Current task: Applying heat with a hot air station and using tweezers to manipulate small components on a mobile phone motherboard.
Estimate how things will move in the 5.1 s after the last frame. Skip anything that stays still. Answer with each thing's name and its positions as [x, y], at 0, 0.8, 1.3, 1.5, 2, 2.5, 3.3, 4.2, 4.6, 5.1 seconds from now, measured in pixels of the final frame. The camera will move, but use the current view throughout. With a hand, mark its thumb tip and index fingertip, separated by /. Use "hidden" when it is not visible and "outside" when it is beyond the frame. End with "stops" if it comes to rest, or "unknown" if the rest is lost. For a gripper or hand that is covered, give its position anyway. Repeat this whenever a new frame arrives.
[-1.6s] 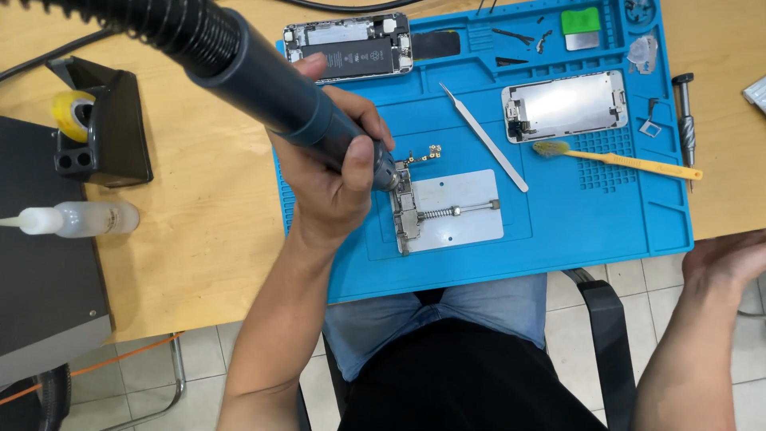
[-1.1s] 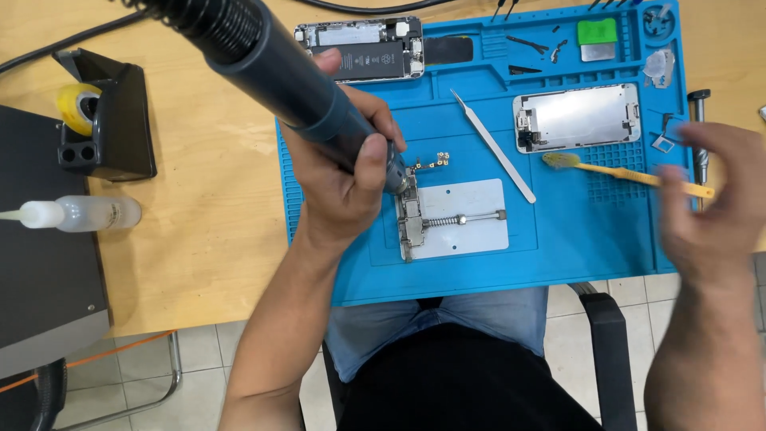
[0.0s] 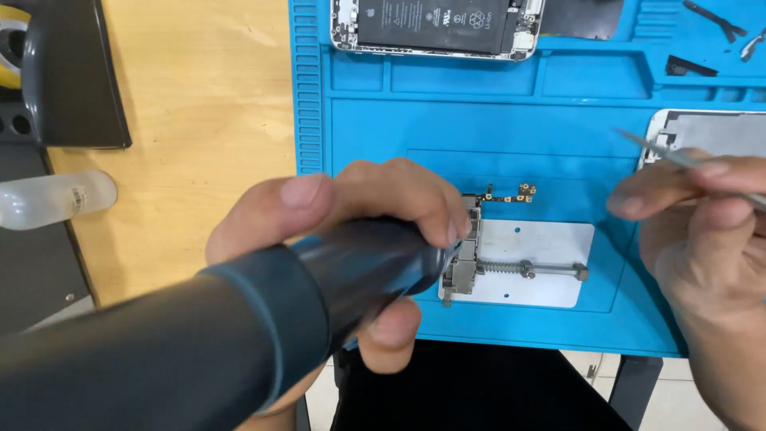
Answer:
hot air gun handpiece: [245, 323] [274, 225] [276, 221] [272, 225] [271, 227] [271, 236] [276, 227] [250, 161] [266, 144] [266, 145]
metal tweezers: [706, 171] [603, 190] [597, 183] [596, 180] [601, 179] [608, 177] [617, 187] [563, 318] [563, 315] [566, 310]
left hand: [405, 306]/[313, 189] [389, 251]/[375, 157] [388, 220]/[381, 137] [392, 218]/[396, 148] [404, 254]/[342, 114] [400, 256]/[360, 125] [412, 247]/[340, 107] [397, 239]/[385, 149] [420, 228]/[371, 78] [420, 231]/[377, 87]
right hand: [723, 206]/[688, 172] [593, 199]/[556, 191] [582, 195]/[550, 187] [582, 189]/[552, 186] [577, 189]/[549, 185] [578, 185]/[549, 182] [573, 195]/[532, 189] [550, 255]/[544, 234] [548, 256]/[541, 233] [551, 251]/[543, 231]

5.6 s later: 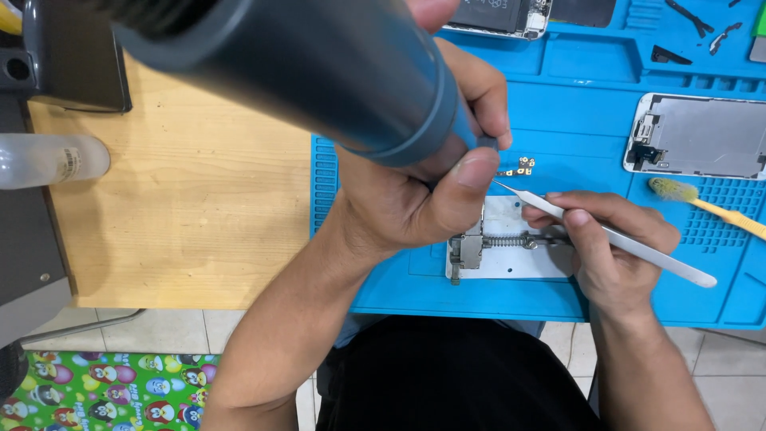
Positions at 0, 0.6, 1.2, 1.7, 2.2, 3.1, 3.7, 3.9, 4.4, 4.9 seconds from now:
hot air gun handpiece: [347, 74] [351, 73] [338, 74] [326, 67] [307, 70] hidden hidden hidden hidden hidden
metal tweezers: [610, 237] [614, 224] [611, 221] [612, 214] [616, 214] [577, 213] [585, 226] [576, 281] [574, 303] [495, 350]
metal circuit board holder: [513, 238] [514, 240] [511, 247] [511, 248] [511, 250] [529, 222] [531, 218] [513, 247] [493, 261] [469, 276]
phone motherboard: [470, 236] [471, 237] [467, 238] [467, 237] [471, 239] [492, 211] [495, 205] [485, 227] [478, 227] [491, 232]
left hand: [495, 153]/[450, 15] [494, 151]/[458, 17] [489, 153]/[448, 22] [476, 147]/[431, 23] [467, 146]/[413, 19] unknown
right hand: [570, 206]/[550, 196] [578, 198]/[552, 189] [572, 204]/[544, 197] [575, 201]/[548, 194] [581, 207]/[555, 199] [537, 262]/[551, 244] [539, 253]/[554, 247] [528, 292]/[546, 292] [521, 295]/[538, 304] [474, 347]/[483, 341]

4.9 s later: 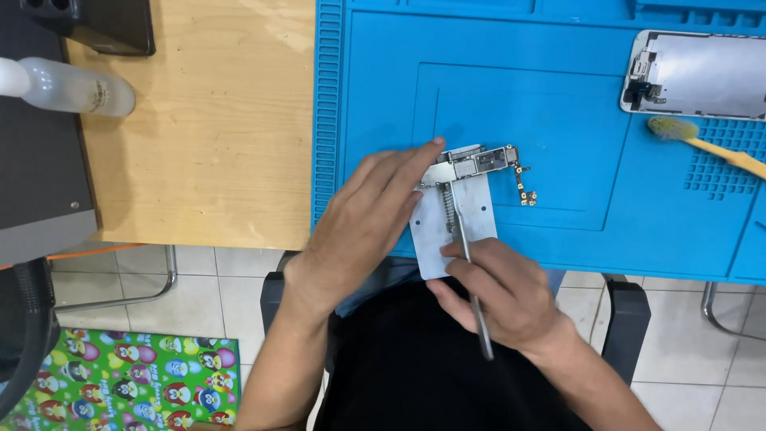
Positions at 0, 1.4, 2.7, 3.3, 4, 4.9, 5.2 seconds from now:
metal tweezers: [470, 275] [583, 201] [591, 202] [596, 202] [617, 187] [532, 161] [535, 161]
metal circuit board holder: [452, 215] [471, 226] [464, 232] [463, 226] [462, 218] [455, 215] [454, 216]
phone motherboard: [469, 165] [525, 194] [490, 161] [493, 160] [482, 162] [471, 165] [471, 166]
left hand: [424, 193]/[439, 144] [533, 153]/[521, 185] [504, 143]/[522, 160] [504, 138]/[520, 164] [493, 182]/[520, 147] [453, 198]/[454, 177] [452, 198]/[452, 177]
right hand: [450, 273]/[460, 268] [543, 207]/[563, 209] [544, 204]/[552, 193] [551, 204]/[555, 194] [580, 196]/[565, 180] [501, 167]/[503, 159] [504, 168]/[507, 161]

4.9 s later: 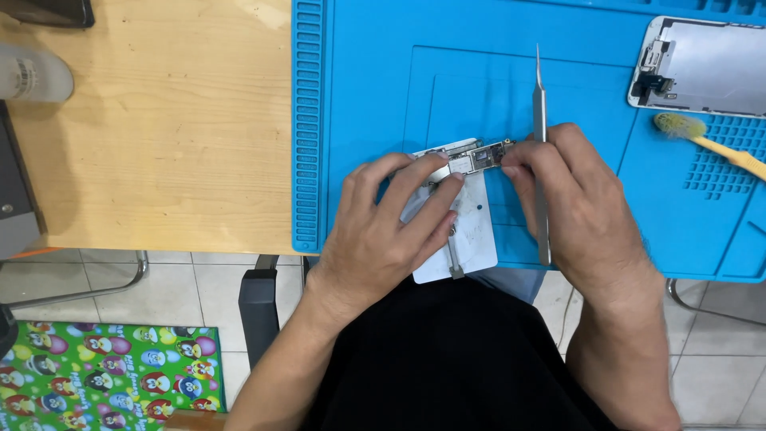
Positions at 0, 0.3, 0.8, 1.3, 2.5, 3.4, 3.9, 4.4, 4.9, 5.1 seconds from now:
metal tweezers: [541, 162] [544, 162] [545, 161] [551, 160] [597, 179] [699, 231] [691, 232] [632, 286] [513, 284] [584, 259]
metal circuit board holder: [452, 215] [452, 216] [452, 216] [451, 217] [449, 215] [452, 221] [452, 221] [452, 221] [456, 216] [487, 205]
phone motherboard: [470, 162] [470, 162] [471, 162] [472, 162] [467, 162] [466, 164] [466, 164] [466, 164] [460, 157] [451, 150]
thin antenna cable: hidden hidden hidden [499, 173] [493, 190] [497, 83] [500, 17] stops
left hand: [454, 201]/[457, 179] [453, 201]/[454, 179] [455, 202]/[454, 180] [457, 210]/[445, 166] [438, 195]/[434, 157] [469, 69]/[475, 69] [472, 14]/[478, 10] [432, 111]/[434, 81] [422, 207]/[427, 161] [432, 233]/[421, 182]
right hand: [507, 167]/[510, 159] [509, 167]/[512, 160] [513, 170]/[516, 162] [513, 173]/[521, 166] [555, 204]/[556, 200] [654, 213]/[645, 213] [654, 212]/[641, 210] [588, 313]/[570, 286] [473, 277]/[495, 302] [530, 248]/[544, 277]

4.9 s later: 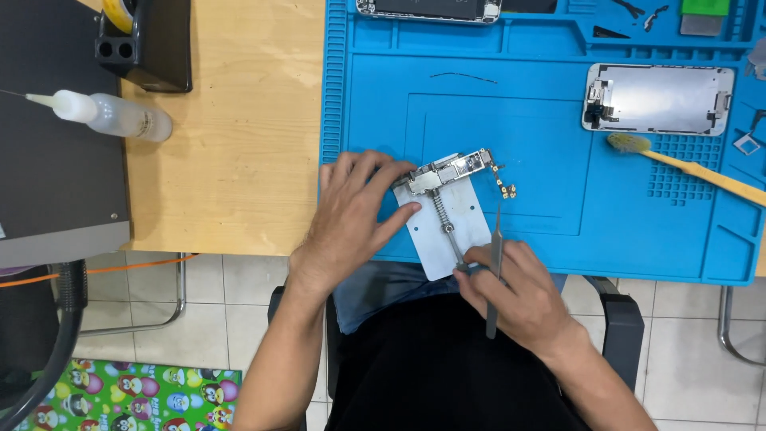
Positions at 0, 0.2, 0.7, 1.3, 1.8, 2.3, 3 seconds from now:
metal tweezers: [494, 273] [552, 249] [621, 221] [562, 242] [542, 221] [530, 202] [515, 188]
metal circuit board holder: [445, 219] [471, 210] [483, 194] [477, 184] [469, 179] [465, 176] [473, 181]
left hand: [415, 208]/[416, 171] [423, 229]/[412, 188] [440, 243]/[421, 197] [445, 216]/[427, 179] [434, 207]/[428, 181] [437, 203]/[433, 179] [449, 203]/[446, 181]
right hand: [461, 268]/[480, 289] [507, 242]/[521, 266] [595, 246]/[589, 216] [536, 233]/[545, 207] [511, 215]/[519, 202] [501, 196]/[508, 185] [482, 190]/[485, 176]

